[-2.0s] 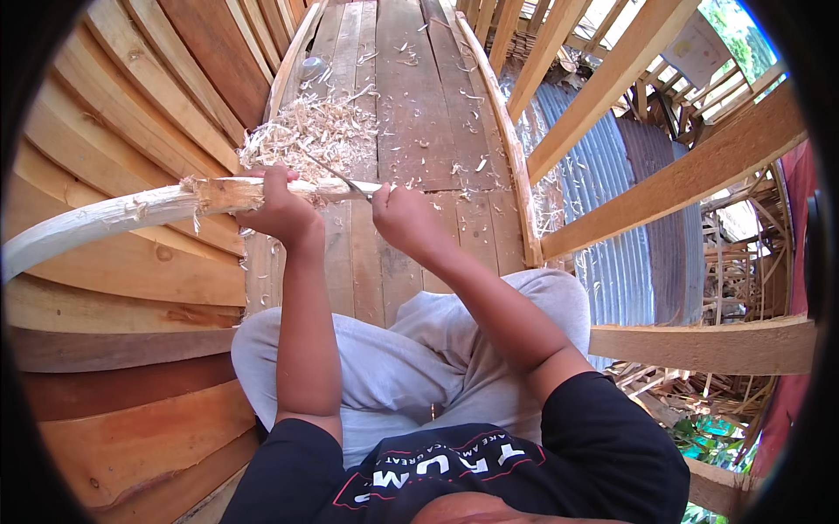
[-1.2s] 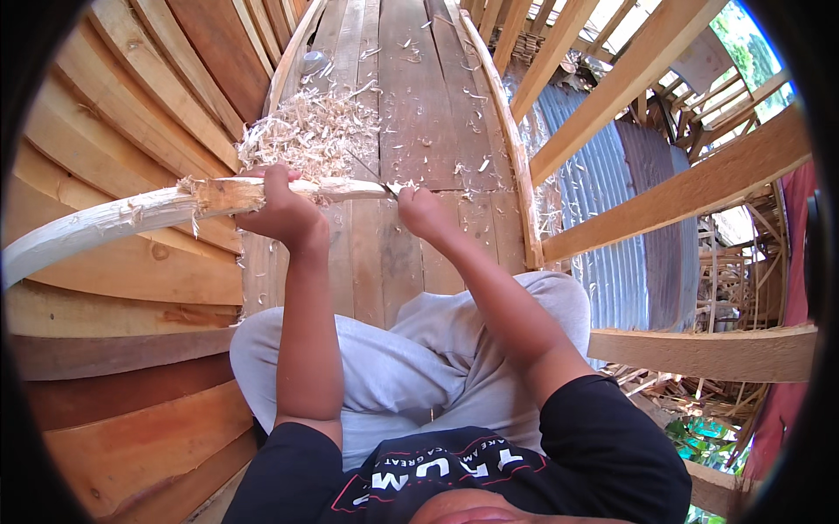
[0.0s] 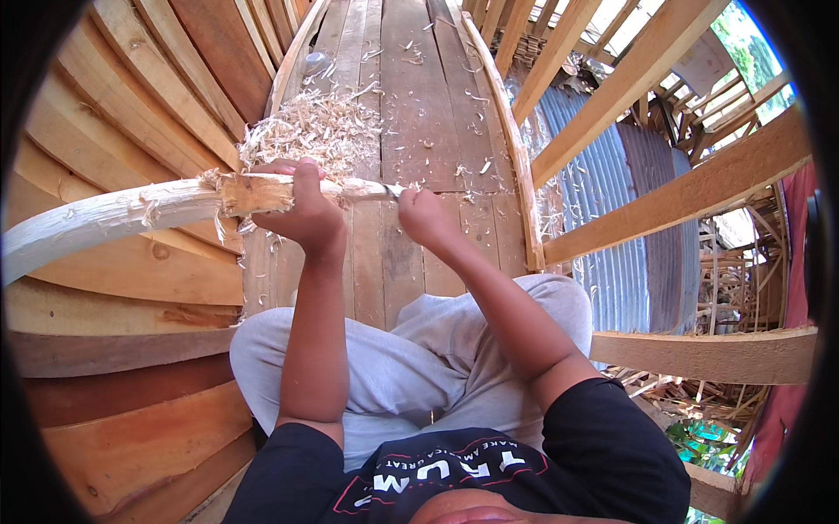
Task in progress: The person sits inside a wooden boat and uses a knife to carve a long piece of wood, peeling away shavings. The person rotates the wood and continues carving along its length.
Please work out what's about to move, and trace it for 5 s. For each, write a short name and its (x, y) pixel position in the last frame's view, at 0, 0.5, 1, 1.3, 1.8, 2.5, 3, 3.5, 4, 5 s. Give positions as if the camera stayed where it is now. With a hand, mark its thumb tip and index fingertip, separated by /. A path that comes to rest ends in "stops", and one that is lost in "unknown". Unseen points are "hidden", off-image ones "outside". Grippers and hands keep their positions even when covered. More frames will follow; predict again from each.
long pale wooden stick: (236, 194) (246, 191) (257, 197) (261, 201) (232, 203) (223, 209) (229, 203) (229, 204) (231, 194) (213, 202)
carving knife: (391, 191) (416, 203) (418, 205) (427, 202) (382, 203) (353, 193) (379, 196) (390, 198) stops
left hand: (306, 164)/(289, 171) (330, 175)/(305, 175) (326, 184)/(307, 181) (347, 186)/(326, 180) (301, 180)/(282, 179) (284, 178)/(261, 179) (283, 172)/(259, 175) (282, 172)/(259, 176) (287, 164)/(265, 168) (267, 174)/(248, 175)
right hand: (411, 196)/(413, 210) (441, 221)/(441, 226) (448, 233)/(445, 236) (441, 217)/(441, 221) (400, 207)/(406, 221) (380, 199)/(380, 223) (401, 196)/(400, 218) (405, 198)/(404, 216) (402, 196)/(407, 213) (397, 207)/(411, 229)

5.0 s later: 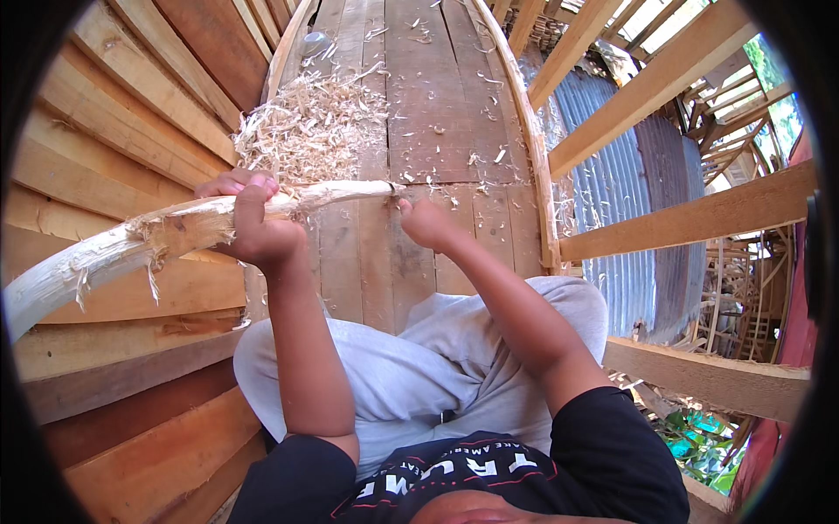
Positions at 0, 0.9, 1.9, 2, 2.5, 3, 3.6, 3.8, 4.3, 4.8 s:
long pale wooden stick: (197, 224) (191, 228) (204, 214) (198, 212) (188, 225) (158, 258) (163, 250) (160, 248) (168, 239) (166, 241)
carving knife: (395, 193) (402, 199) (402, 204) (402, 200) (413, 209) (450, 152) (472, 155) stops
small wood offcut: hidden hidden hidden hidden (429, 183) (429, 183) (441, 185) (490, 157) hidden hidden
left hand: (255, 186)/(233, 188) (257, 187)/(235, 195) (284, 174)/(262, 180) (280, 170)/(261, 178) (261, 186)/(241, 192) (202, 211)/(186, 221) (214, 203)/(197, 211) (218, 202)/(198, 209) (230, 195)/(209, 199) (226, 194)/(205, 201)
right hand: (403, 200)/(418, 222) (411, 213)/(422, 226) (407, 201)/(419, 213) (410, 199)/(419, 211) (422, 218)/(434, 227) (455, 178)/(462, 179) (446, 181)/(450, 179) (478, 167)/(480, 170) (437, 201)/(436, 196) (415, 174)/(416, 179)

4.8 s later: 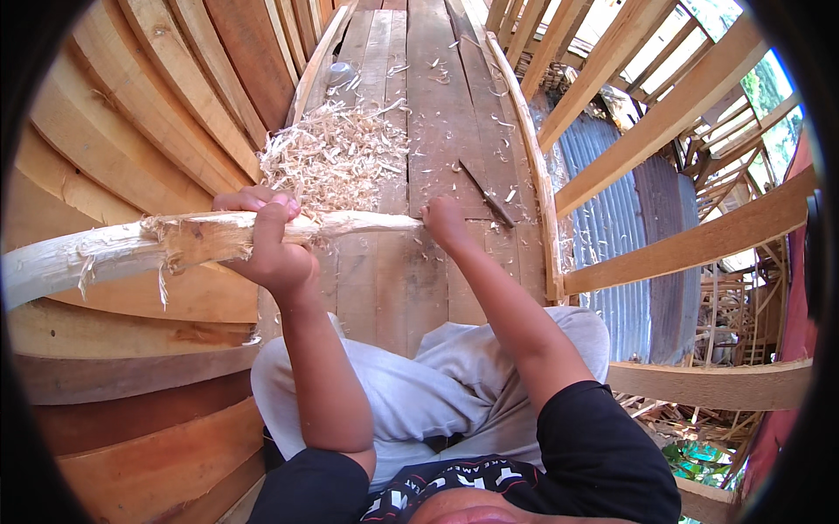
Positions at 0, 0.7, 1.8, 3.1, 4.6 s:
long pale wooden stick: (210, 237) (198, 234) (180, 222) (191, 223) (183, 215)
left hand: (278, 202)/(256, 206) (270, 203)/(250, 206) (257, 206)/(237, 213) (263, 209)/(244, 214) (256, 204)/(237, 208)
right hand: (430, 209)/(431, 214) (439, 195)/(435, 183) (446, 178)/(443, 175) (449, 224)/(450, 223) (456, 154)/(460, 152)

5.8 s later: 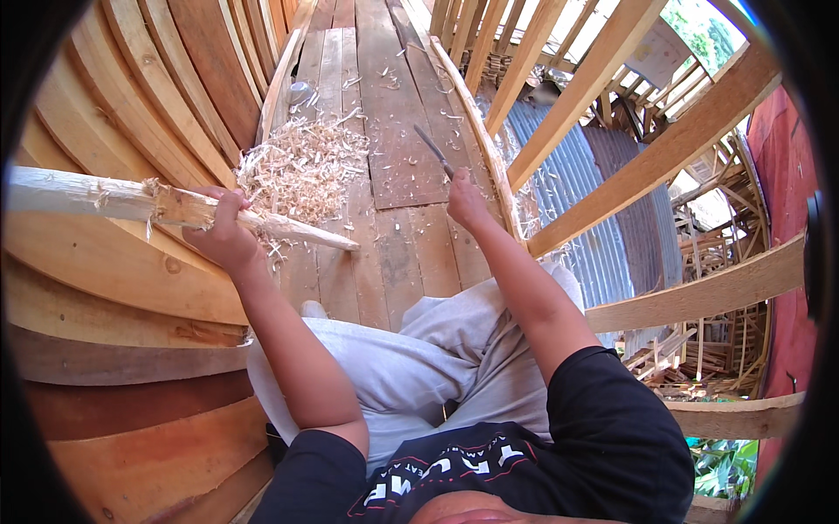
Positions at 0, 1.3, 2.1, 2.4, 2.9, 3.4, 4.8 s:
long pale wooden stick: (184, 207) (170, 235) (168, 270) (164, 274) (157, 275) (182, 249) (210, 221)
carving knife: (440, 157) (392, 244) (415, 257) (420, 243) (425, 183) (370, 186) (469, 141)
left hand: (233, 194)/(220, 193) (214, 208)/(196, 214) (199, 238)/(180, 244) (198, 241)/(180, 247) (201, 243)/(181, 246) (221, 225)/(202, 227) (256, 203)/(236, 204)
right hand: (458, 190)/(459, 176) (404, 272)/(405, 251) (396, 288)/(395, 260) (389, 274)/(403, 246) (421, 217)/(436, 192) (396, 207)/(385, 199) (468, 160)/(470, 159)

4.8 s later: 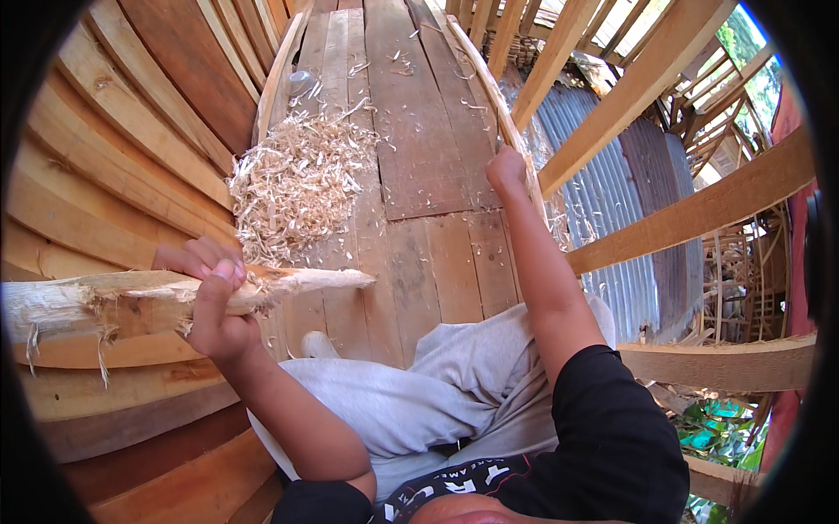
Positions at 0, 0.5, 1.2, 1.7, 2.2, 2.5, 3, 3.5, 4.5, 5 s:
long pale wooden stick: (170, 299) (186, 280) (208, 285) (219, 274) (234, 258) (239, 258) (242, 262) (208, 265) (219, 279) (215, 278)
carving knife: (499, 141) (409, 153) (443, 176) (412, 198) (402, 192) (413, 214) (370, 198) (368, 211) (383, 211) (383, 211)
left hand: (222, 268)/(200, 270) (224, 264)/(205, 261) (302, 234)/(276, 240) (318, 218)/(291, 223) (322, 210)/(294, 206) (320, 213)/(293, 212) (316, 215)/(287, 219) (272, 219)/(249, 225) (307, 223)/(281, 231) (299, 224)/(276, 234)
right hand: (496, 159)/(499, 157) (434, 164)/(433, 163) (453, 200)/(460, 201) (432, 211)/(433, 208) (411, 215)/(419, 218) (410, 226)/(420, 237) (408, 207)/(407, 230) (397, 214)/(398, 238) (409, 205)/(407, 224) (411, 209)/(410, 228)

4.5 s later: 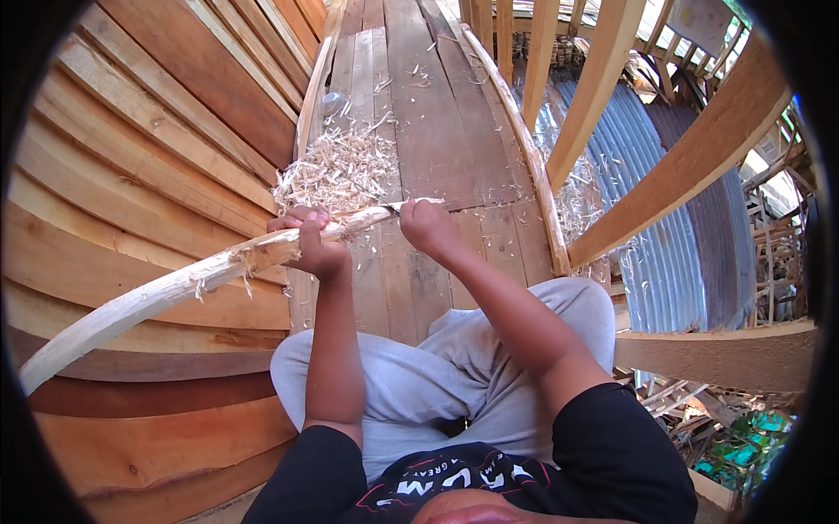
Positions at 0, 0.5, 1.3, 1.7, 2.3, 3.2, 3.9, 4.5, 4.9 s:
carving knife: (391, 210) (392, 210) (396, 203) (360, 215) (410, 205) (400, 209) (409, 205) (396, 205) (432, 203)
right hand: (410, 203)/(415, 221) (413, 206)/(418, 224) (419, 204)/(425, 220) (404, 209)/(410, 230) (424, 203)/(429, 218) (419, 205)/(425, 224) (427, 203)/(433, 221) (411, 202)/(420, 223) (443, 199)/(449, 215)

